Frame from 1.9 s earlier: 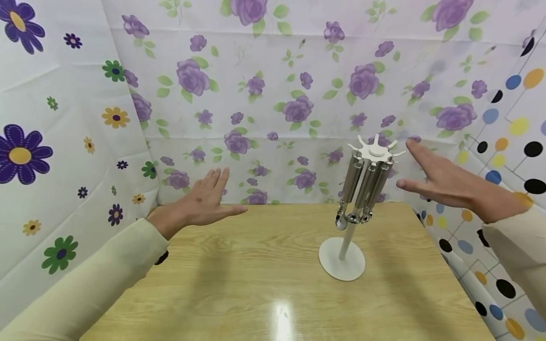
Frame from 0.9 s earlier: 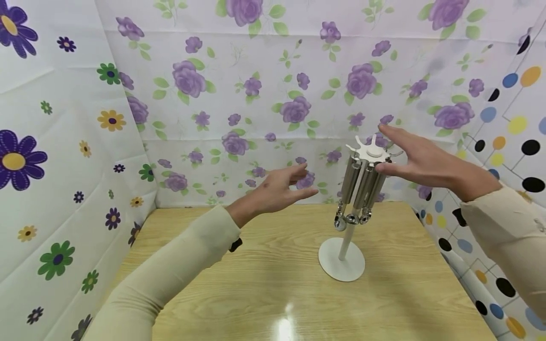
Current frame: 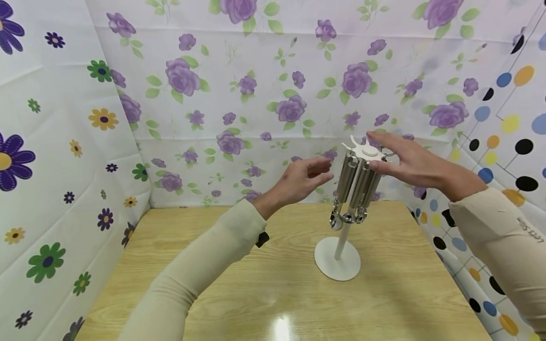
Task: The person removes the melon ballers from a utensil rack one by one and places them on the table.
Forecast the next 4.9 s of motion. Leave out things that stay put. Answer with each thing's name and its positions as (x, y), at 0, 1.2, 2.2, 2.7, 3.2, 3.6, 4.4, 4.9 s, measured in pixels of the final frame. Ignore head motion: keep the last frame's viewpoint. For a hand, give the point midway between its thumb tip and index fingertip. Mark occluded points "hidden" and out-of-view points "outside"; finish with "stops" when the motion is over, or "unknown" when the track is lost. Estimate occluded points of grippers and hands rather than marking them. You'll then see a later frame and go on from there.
small steel melon baller: (341, 187) (344, 188) (322, 177) (304, 184) (296, 203) (295, 211) (294, 227) (295, 237)
left hand: (327, 168) (345, 170) (322, 166) (304, 174) (296, 188) (295, 196) (293, 211) (293, 219)

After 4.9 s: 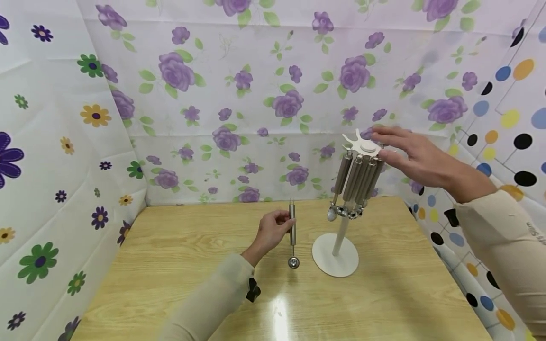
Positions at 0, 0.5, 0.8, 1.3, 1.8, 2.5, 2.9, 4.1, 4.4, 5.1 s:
small steel melon baller: (293, 234) (294, 240) (295, 244) (295, 251) (295, 258) (291, 260) stops
left hand: (291, 216) (292, 222) (293, 226) (293, 234) (292, 242) (288, 245) (288, 244) (334, 175) (339, 176) (329, 173)

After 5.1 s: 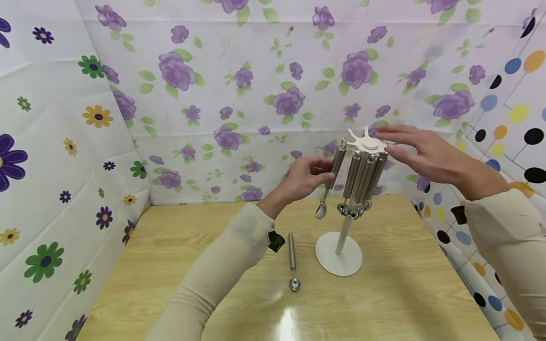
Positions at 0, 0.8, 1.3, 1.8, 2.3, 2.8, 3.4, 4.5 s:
large oval steel scoop: (332, 178) (302, 190) (290, 201) (283, 221) (278, 240) (277, 257) (278, 268) (278, 270)
left hand: (330, 172) (303, 183) (291, 189) (283, 207) (277, 224) (276, 238) (276, 249) (276, 251)

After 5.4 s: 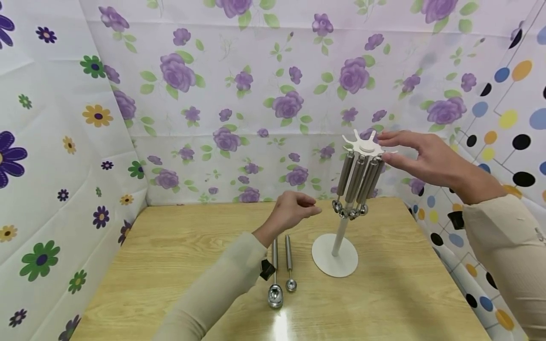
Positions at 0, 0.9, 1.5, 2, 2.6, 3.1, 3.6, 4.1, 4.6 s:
small steel melon baller: (343, 181) (345, 180) (343, 177) (335, 178) (314, 188) (305, 198) (291, 213) (276, 222) (264, 239)
left hand: (315, 207) (341, 183) (338, 182) (331, 182) (311, 190) (303, 200) (290, 212) (277, 220) (266, 236)

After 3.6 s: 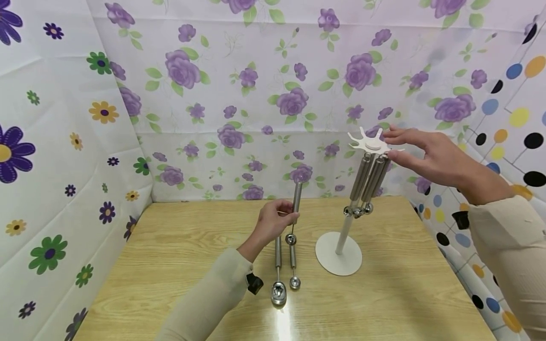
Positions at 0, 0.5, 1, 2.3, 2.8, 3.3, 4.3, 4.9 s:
small steel melon baller: (295, 210) (281, 220) (269, 237) (261, 262) (262, 261) (263, 283) stops
left hand: (294, 210) (280, 218) (269, 234) (262, 256) (262, 253) (283, 226) (347, 183) (348, 181)

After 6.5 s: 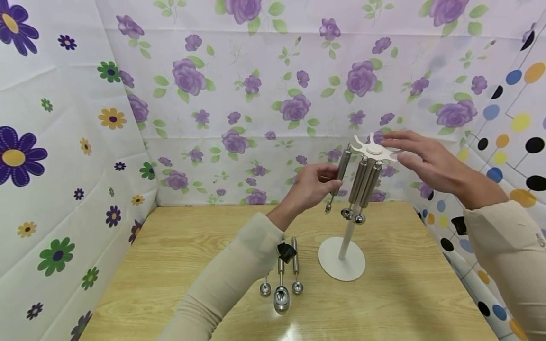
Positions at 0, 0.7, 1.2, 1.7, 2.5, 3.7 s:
serrated steel melon baller: (339, 177) (319, 194) (309, 200) (295, 209) (272, 228) (256, 249)
left hand: (336, 178) (319, 192) (309, 196) (294, 204) (272, 222) (257, 240)

